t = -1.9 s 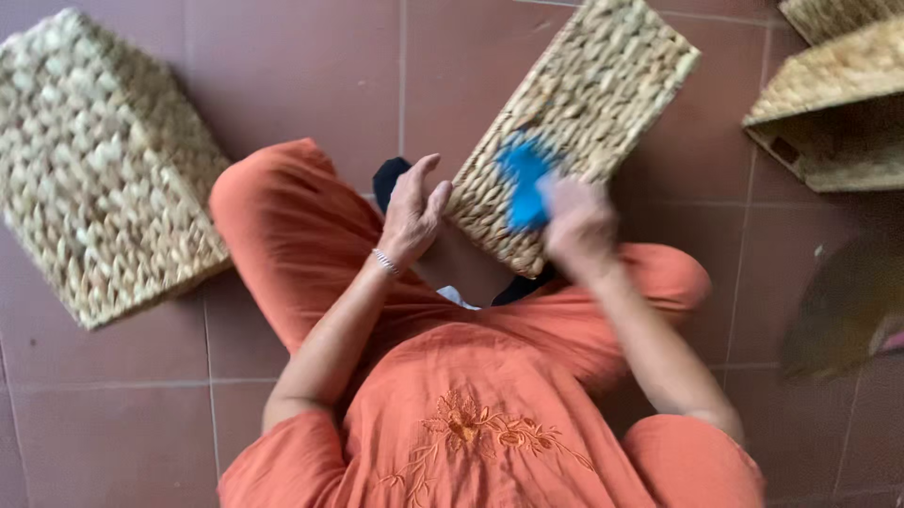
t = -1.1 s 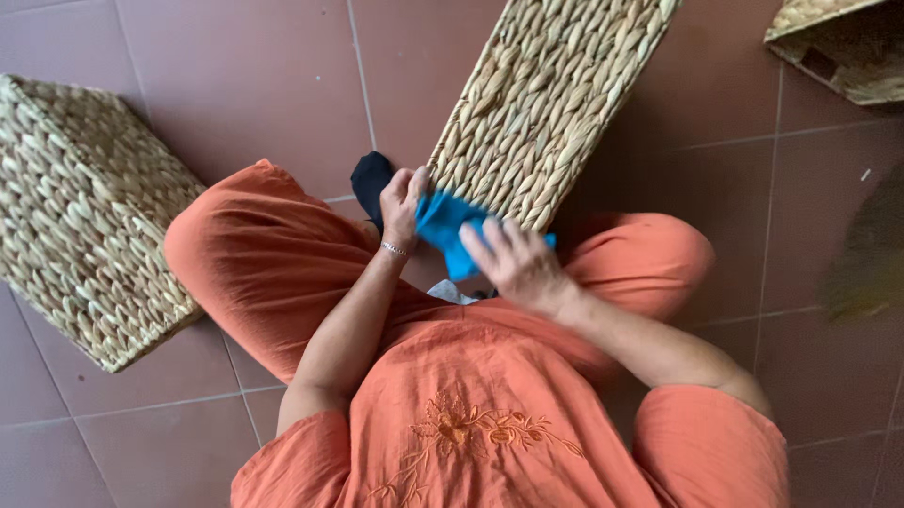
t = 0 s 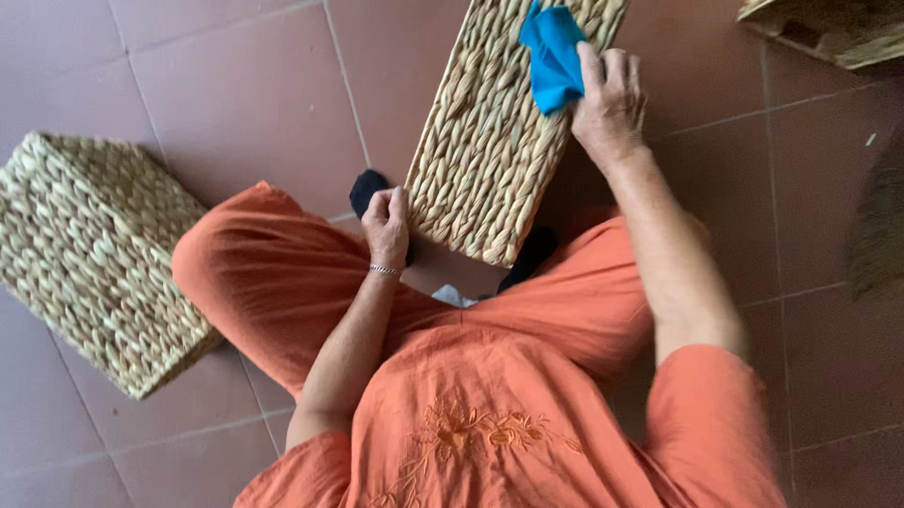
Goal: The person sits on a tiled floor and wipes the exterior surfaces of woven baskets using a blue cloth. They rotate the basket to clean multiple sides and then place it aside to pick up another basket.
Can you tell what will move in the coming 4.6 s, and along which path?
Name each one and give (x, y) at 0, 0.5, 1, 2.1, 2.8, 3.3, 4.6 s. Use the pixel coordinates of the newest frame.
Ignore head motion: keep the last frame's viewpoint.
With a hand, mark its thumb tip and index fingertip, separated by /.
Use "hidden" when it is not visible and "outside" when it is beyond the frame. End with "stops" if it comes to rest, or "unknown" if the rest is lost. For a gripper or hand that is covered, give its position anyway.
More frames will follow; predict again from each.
rectangular woven basket: (508, 113) (513, 113) (507, 121) (516, 100) (520, 88) (514, 110) (530, 96)
blue cloth: (552, 56) (465, 206) (501, 51) (463, 169) (447, 213) (630, 39) (597, 208)
left hand: (398, 190)/(403, 197) (408, 179)/(416, 201) (403, 171)/(419, 190) (411, 156)/(426, 168) (411, 164)/(425, 178) (407, 178)/(405, 179) (378, 151)/(413, 138)
right hand: (572, 78)/(569, 54) (494, 206)/(487, 188) (521, 59)/(525, 50) (505, 163)/(489, 153) (492, 213)/(468, 195) (616, 58)/(646, 32) (582, 230)/(597, 205)

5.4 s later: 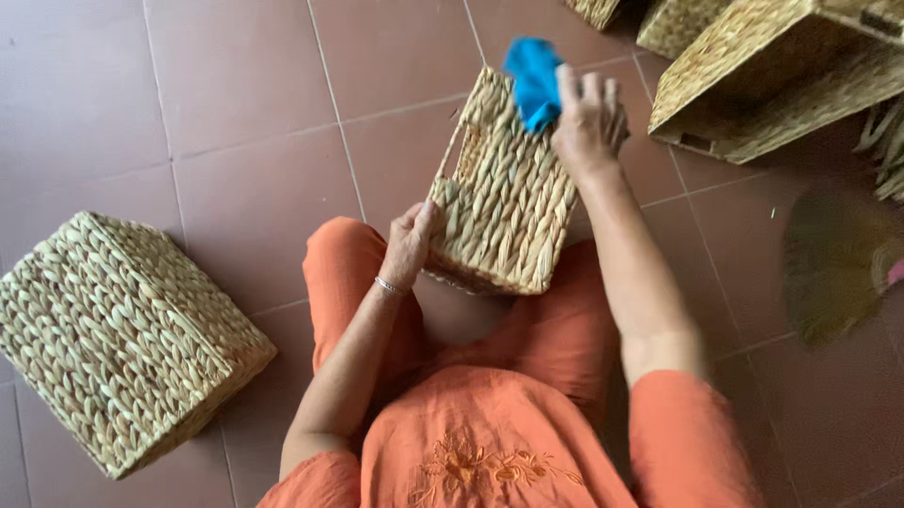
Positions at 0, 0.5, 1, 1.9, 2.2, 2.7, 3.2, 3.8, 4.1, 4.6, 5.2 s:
rectangular woven basket: (508, 190) (513, 176) (496, 186) (508, 196) (512, 180) (511, 189) (512, 185) (518, 180) stops
blue cloth: (534, 82) (468, 232) (538, 66) (533, 82) (461, 261) (515, 97) (535, 110) (482, 244) (555, 80) (464, 234) (458, 243)
left hand: (430, 206)/(439, 224) (430, 199)/(445, 208) (437, 189)/(446, 204) (433, 192)/(444, 209) (430, 190)/(447, 202) (424, 200)/(433, 222) (428, 198)/(437, 221) stops
right hand: (565, 113)/(560, 73) (512, 249)/(488, 218) (550, 99)/(568, 49) (561, 110)/(556, 71) (501, 274)/(477, 238) (544, 126)/(537, 97) (564, 120)/(560, 96) (534, 253)/(515, 226) (585, 93)/(588, 56) (499, 233)/(488, 209) (491, 256)/(477, 228)

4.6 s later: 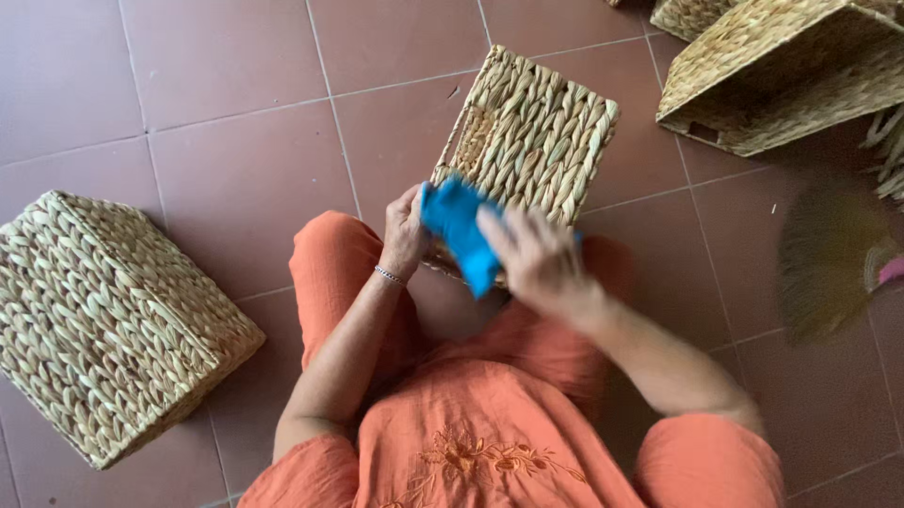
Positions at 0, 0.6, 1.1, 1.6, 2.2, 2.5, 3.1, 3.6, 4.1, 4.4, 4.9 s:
rectangular woven basket: (520, 162) (520, 165) (485, 171) (399, 160) (396, 183) (474, 184) (498, 196) stops
blue cloth: (460, 230) (454, 241) (630, 105) (561, 183) (524, 177) (591, 173) (465, 208) (452, 169) (574, 129) (452, 158) (548, 125)
left hand: (423, 186)/(436, 203) (415, 191)/(432, 204) (382, 189)/(393, 208) (279, 237)/(304, 217) (295, 243)/(323, 248) (375, 230)/(405, 231) (422, 247)/(414, 230) (422, 249)/(415, 233) (424, 245)/(413, 228) (420, 247)/(410, 233) (423, 244)/(395, 227)
right hand: (498, 229)/(487, 204) (489, 255)/(475, 226) (623, 96)/(633, 81) (556, 168)/(556, 164) (516, 168)/(520, 157) (581, 168)/(594, 159) (485, 208)/(479, 196) (461, 181)/(460, 170) (585, 119)/(578, 125) (461, 164)/(462, 167) (550, 122)/(565, 119)

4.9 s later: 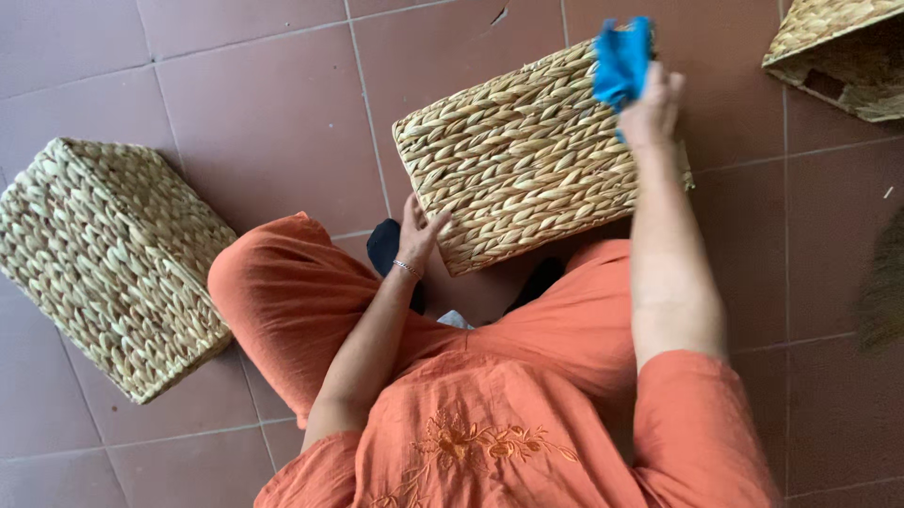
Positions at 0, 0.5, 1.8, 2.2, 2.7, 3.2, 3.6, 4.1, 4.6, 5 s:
rectangular woven basket: (540, 148) (532, 131) (522, 135) stops
blue cloth: (621, 63) (677, 60) (600, 78) (500, 152) (474, 176) (471, 196) (459, 194) (424, 180) (440, 179) (655, 68)
left hand: (451, 206)/(421, 181) (422, 160)/(395, 135) (432, 234)/(396, 200) (443, 219)/(410, 186) (448, 183)/(442, 170) (448, 194)/(469, 186) (454, 196)/(460, 177) (426, 189)/(409, 172) (432, 200)/(422, 184) (403, 198)/(384, 187)
right hand: (625, 60)/(646, 55) (664, 56)/(680, 28) (588, 115)/(629, 78) (529, 131)/(505, 134) (501, 139)/(504, 148) (480, 157)/(484, 153) (484, 180)/(467, 151) (434, 235)/(452, 173) (488, 202)/(462, 167) (624, 101)/(679, 53)

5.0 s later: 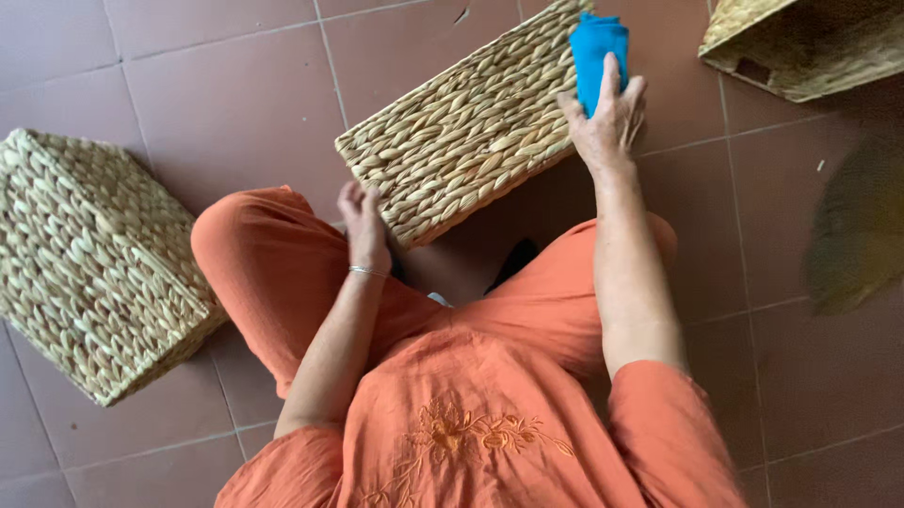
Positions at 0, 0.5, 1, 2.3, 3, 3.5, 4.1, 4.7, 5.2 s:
rectangular woven basket: (483, 124) (496, 120) (495, 117) (491, 124) (502, 122) (498, 121) (489, 127) (491, 121) (477, 95)
blue cloth: (599, 59) (458, 122) (593, 61) (587, 34) (609, 25) (389, 199) (402, 202) (673, 58) (677, 13)
left hand: (374, 189)/(355, 181) (390, 202)/(364, 182) (406, 203)/(368, 177) (388, 206)/(343, 193) (414, 218)/(383, 193) (405, 215)/(379, 192) (401, 218)/(374, 192) (399, 216)/(376, 194) (371, 198)/(369, 186)
right hand: (575, 91)/(618, 45) (478, 161)/(501, 139) (576, 90)/(608, 44) (583, 54)/(614, 29) (605, 41)/(634, 16) (437, 195)/(427, 188) (445, 212)/(442, 201) (663, 60)/(677, 50) (675, 38)/(681, 19)

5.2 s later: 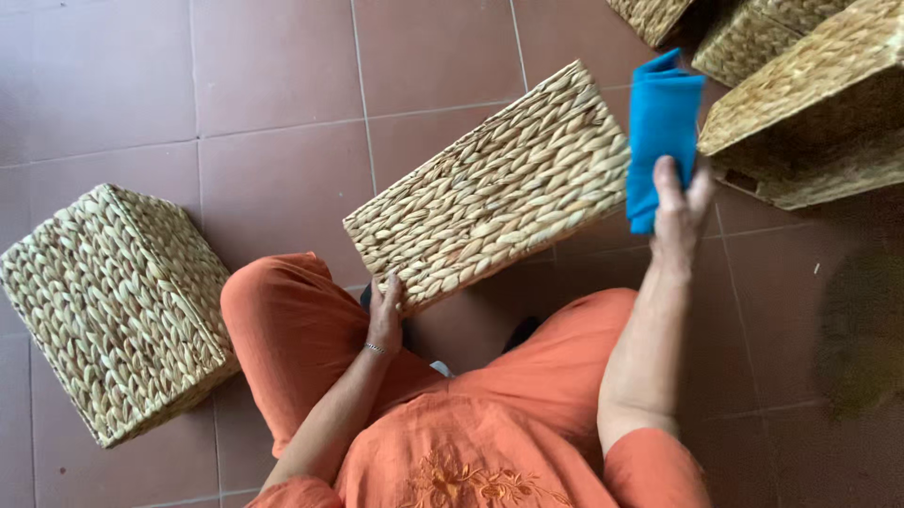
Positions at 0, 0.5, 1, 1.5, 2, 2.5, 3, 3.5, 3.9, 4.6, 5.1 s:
rectangular woven basket: (494, 188) (488, 171) (461, 186) (465, 196) (465, 177) (485, 171) (462, 179) (477, 177) (476, 177) (467, 179) (482, 183)
blue cloth: (661, 137) (426, 217) (379, 258) (439, 144) (557, 100) (411, 232) (504, 32) (453, 118) (448, 107) (485, 30) (460, 167)
left hand: (393, 269)/(392, 258) (378, 256)/(390, 243) (353, 179)/(367, 195) (366, 164)/(377, 183) (374, 138)/(386, 156) (394, 177)/(407, 183) (392, 185)/(404, 193) (397, 189)/(411, 207) (392, 185)/(409, 194) (390, 183)/(409, 188) (385, 225)/(395, 244)
right hand: (660, 155)/(665, 141) (443, 263)/(466, 221) (416, 286)/(417, 241) (465, 188)/(473, 161) (554, 120)/(576, 88) (467, 242)/(447, 208) (515, 87)/(528, 54) (495, 130)/(489, 110) (471, 154)/(465, 109) (500, 76)/(513, 46) (519, 185)/(500, 148)

